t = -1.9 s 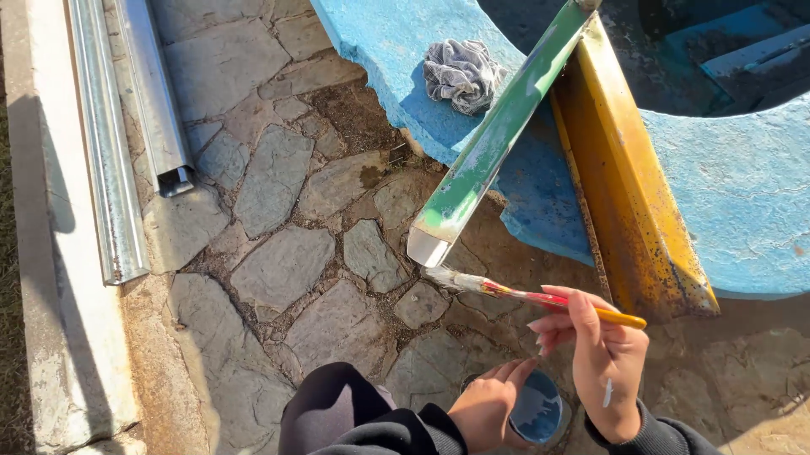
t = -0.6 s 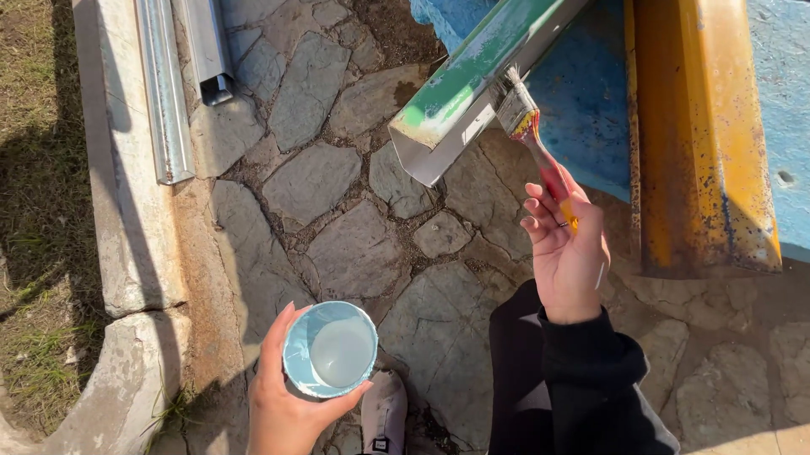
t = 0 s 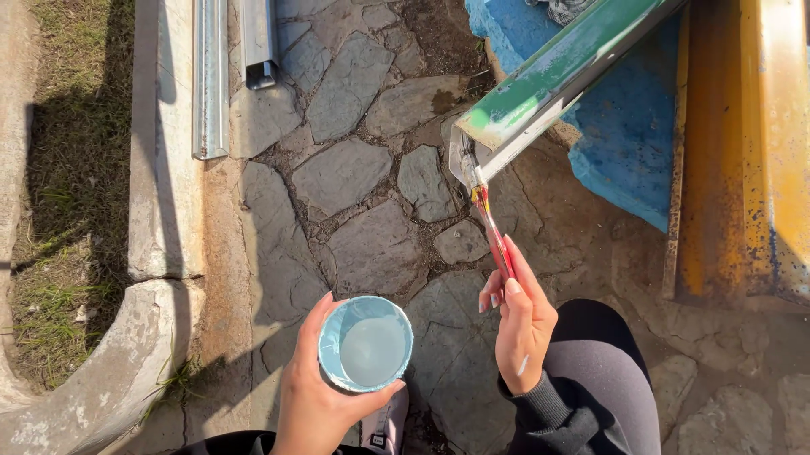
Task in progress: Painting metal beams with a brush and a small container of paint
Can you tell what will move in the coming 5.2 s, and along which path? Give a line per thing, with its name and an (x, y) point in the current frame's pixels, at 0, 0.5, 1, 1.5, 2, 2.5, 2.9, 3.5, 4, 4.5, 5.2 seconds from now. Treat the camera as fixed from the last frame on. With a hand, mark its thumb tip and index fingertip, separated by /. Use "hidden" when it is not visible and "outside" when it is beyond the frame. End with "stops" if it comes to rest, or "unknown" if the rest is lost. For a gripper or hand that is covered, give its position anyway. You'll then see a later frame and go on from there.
paintbrush with red and yellow handle: (489, 222) (514, 224) (515, 244) (506, 251) (576, 255) (542, 218) (522, 247) (616, 319) (527, 306) (520, 296) (575, 274)
small blue paint cup: (366, 344) (350, 313) (336, 277) (367, 260) (404, 237) (450, 261) (438, 256) (479, 269) (497, 276) (499, 277) (491, 266)
left hand: (398, 388)/(328, 299) (388, 351)/(300, 272) (376, 310)/(284, 235) (403, 283)/(322, 225) (431, 260)/(362, 211) (473, 290)/(412, 230) (465, 280)/(404, 228) (506, 300)/(440, 236) (521, 310)/(469, 245) (517, 308)/(472, 242) (511, 294)/(455, 230)
right hand: (516, 280)/(511, 238) (531, 278)/(519, 236) (534, 289)/(522, 248) (532, 295)/(513, 252) (634, 316)/(597, 279) (575, 260)/(554, 236) (561, 295)/(535, 256) (700, 364)/(652, 325) (551, 305)/(538, 302) (551, 293)/(536, 292) (665, 266)/(604, 279)

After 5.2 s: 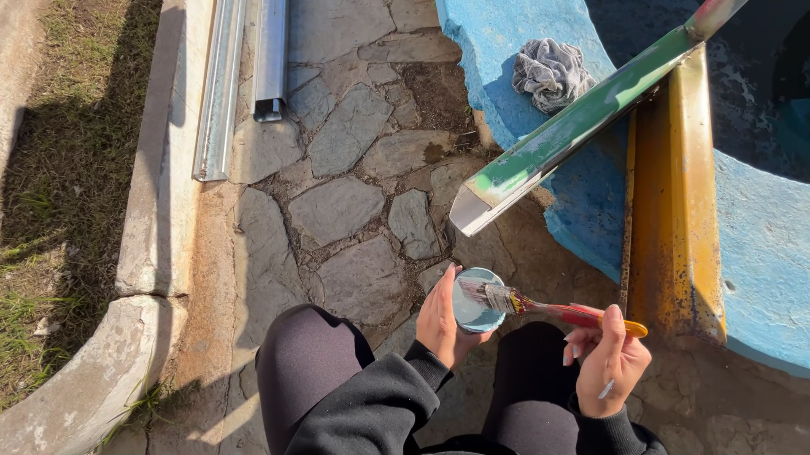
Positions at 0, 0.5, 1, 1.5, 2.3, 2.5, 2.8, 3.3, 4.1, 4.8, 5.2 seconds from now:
paintbrush with red and yellow handle: (548, 310) (555, 307) (543, 308) (534, 317) (514, 320) (517, 318) (515, 322) (520, 310) (502, 313) (571, 242) (607, 140)
small blue paint cup: (478, 301) (475, 298) (463, 290) (453, 280) (453, 274) (453, 273) (452, 272) (453, 271) (442, 265) (435, 263) (428, 267)
left hand: (493, 326)/(450, 268) (493, 323)/(445, 265) (485, 312)/(430, 257) (476, 304)/(424, 258) (477, 297)/(424, 250) (468, 290)/(423, 249) (458, 293)/(420, 251) (478, 292)/(419, 245) (467, 292)/(403, 237) (460, 281)/(393, 236) (456, 287)/(389, 240)
right hand: (616, 306)/(570, 315) (621, 306)/(596, 338) (605, 309)/(587, 334) (584, 332)/(576, 339) (529, 343)/(526, 322) (531, 341)/(529, 323) (529, 344)/(520, 316) (536, 336)/(527, 312) (512, 334)/(510, 307) (573, 255)/(566, 237) (607, 153)/(600, 145)

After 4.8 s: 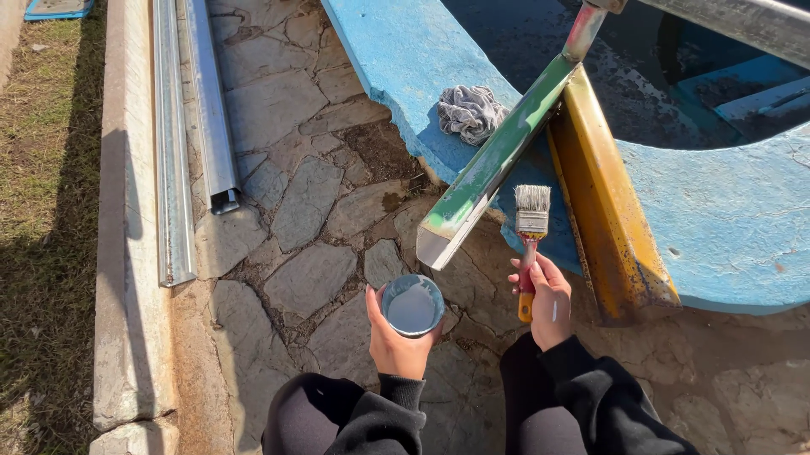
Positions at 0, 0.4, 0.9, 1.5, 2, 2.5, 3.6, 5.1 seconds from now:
paintbrush with red and yellow handle: (529, 253) (532, 157) (527, 146) (505, 193) (472, 251) (453, 284) (449, 301) (445, 315)
small blue paint cup: (413, 306) (408, 312) (398, 316) (400, 314) (398, 320) (379, 325) (358, 321) (366, 319)
left hand: (441, 317)/(367, 291) (440, 323)/(364, 296) (424, 328)/(353, 300) (428, 327)/(355, 299) (432, 330)/(352, 305) (414, 333)/(332, 314) (390, 324)/(310, 321) (398, 324)/(320, 315)
right hand: (534, 264)/(523, 249) (536, 167)/(528, 162) (536, 146)/(531, 130) (512, 196)/(504, 180) (480, 255)/(468, 238) (462, 289)/(451, 271) (458, 324)/(458, 296) (450, 334)/(444, 318)

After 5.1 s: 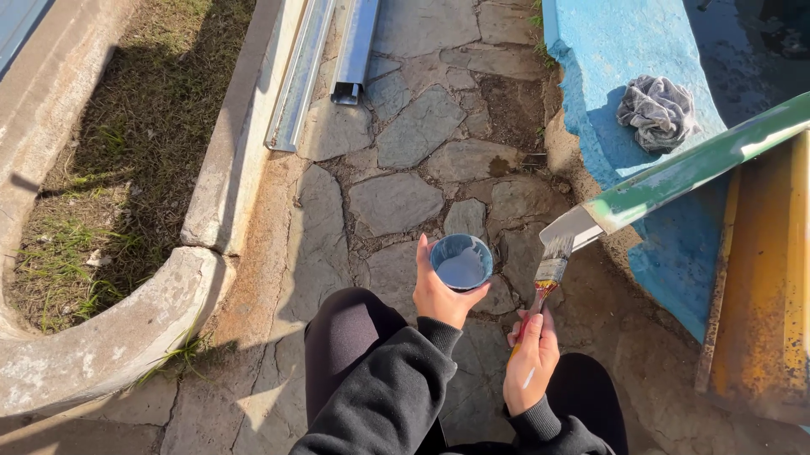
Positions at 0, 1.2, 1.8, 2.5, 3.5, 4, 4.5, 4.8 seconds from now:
paintbrush with red and yellow handle: (539, 298) (709, 185) (673, 199) (562, 263) (520, 272) (522, 316) (536, 336) (556, 335)
small blue paint cup: (461, 263) (473, 284) (470, 283) (471, 285) (427, 272) (441, 274) (464, 282) (471, 289)
left hand: (488, 283)/(420, 237) (497, 311)/(440, 250) (492, 311)/(438, 249) (497, 309)/(435, 249) (456, 289)/(383, 249) (472, 296)/(394, 248) (488, 308)/(438, 254) (489, 306)/(442, 260)
right hand: (539, 318)/(535, 300) (689, 182)/(693, 191) (662, 195)/(669, 186) (560, 263)/(562, 243) (494, 298)/(510, 276) (526, 343)/(513, 313) (550, 359)/(535, 332) (572, 367)/(558, 326)

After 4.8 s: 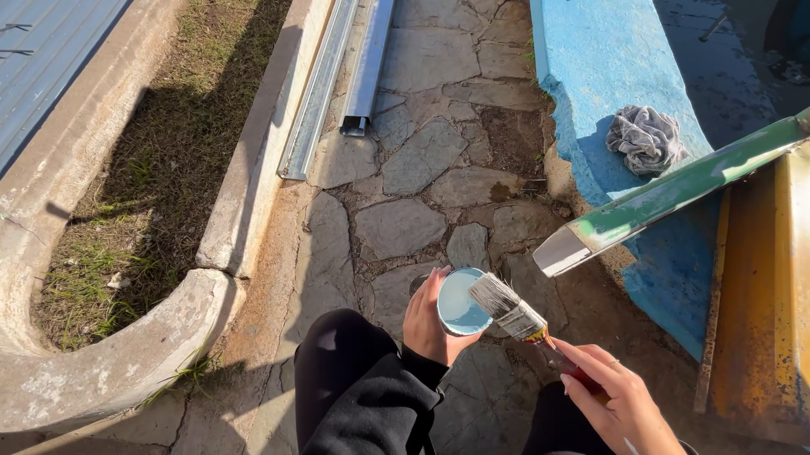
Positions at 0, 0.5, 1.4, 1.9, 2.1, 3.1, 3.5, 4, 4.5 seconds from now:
paintbrush with red and yellow handle: (547, 348) (514, 328) (529, 314) (562, 313) (561, 317) (566, 313) (561, 329) (638, 325) (696, 232)
small blue paint cup: (464, 302) (483, 309) (498, 313) (497, 313) (496, 312) (503, 311) (507, 310) (506, 308) (497, 300)
left hand: (483, 320)/(435, 274) (495, 324)/(460, 281) (509, 329)/(477, 282) (512, 330)/(473, 280) (513, 333)/(472, 278) (516, 333)/(473, 274) (520, 331)/(481, 276) (519, 338)/(473, 269) (518, 329)/(463, 262)
right hand: (564, 379)/(549, 338) (523, 341)/(526, 333) (548, 317)/(541, 314) (611, 311)/(595, 314) (607, 315)/(597, 319) (597, 321)/(595, 318) (580, 350)/(586, 338) (717, 335)/(698, 335) (727, 242)/(722, 237)

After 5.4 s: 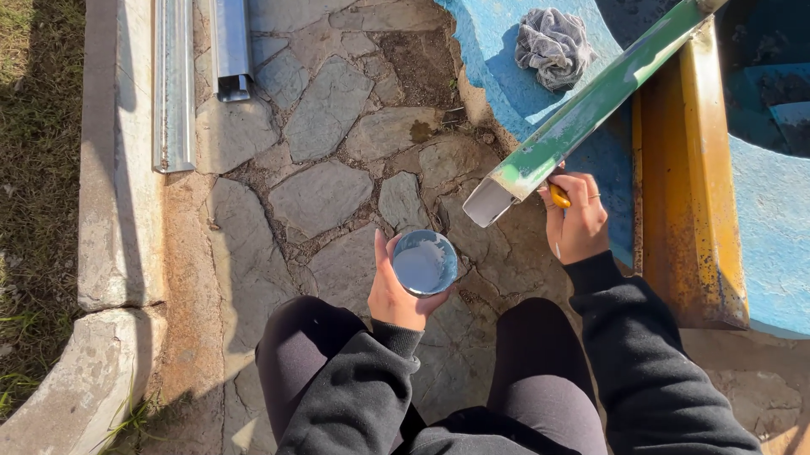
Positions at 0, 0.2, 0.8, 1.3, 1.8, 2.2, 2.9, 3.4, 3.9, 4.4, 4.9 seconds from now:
paintbrush with red and yellow handle: (548, 187) (491, 243) (548, 206) (543, 235) (497, 261) (664, 130) (589, 150) (539, 231) (494, 281) (598, 272) (584, 259)
small blue paint cup: (423, 263) (400, 253) (374, 254) (338, 254) (343, 256) (353, 254) (351, 251) (340, 249) (357, 255) (373, 260) (423, 263)
left hand: (453, 283)/(375, 233) (432, 269)/(349, 230) (407, 261)/(321, 234) (374, 262)/(283, 244) (375, 259)/(291, 243) (389, 263)/(291, 247) (380, 262)/(301, 235) (369, 257)/(294, 233) (389, 264)/(320, 236) (402, 267)/(334, 234) (439, 292)/(395, 232)
right hand: (543, 190)/(552, 181) (479, 265)/(487, 250) (544, 214)/(545, 206) (547, 269)/(552, 252) (511, 283)/(513, 269) (668, 142)/(668, 137) (592, 150)/(597, 153) (535, 260)/(548, 245) (500, 311)/(506, 299) (667, 302)/(631, 300) (659, 283)/(624, 284)

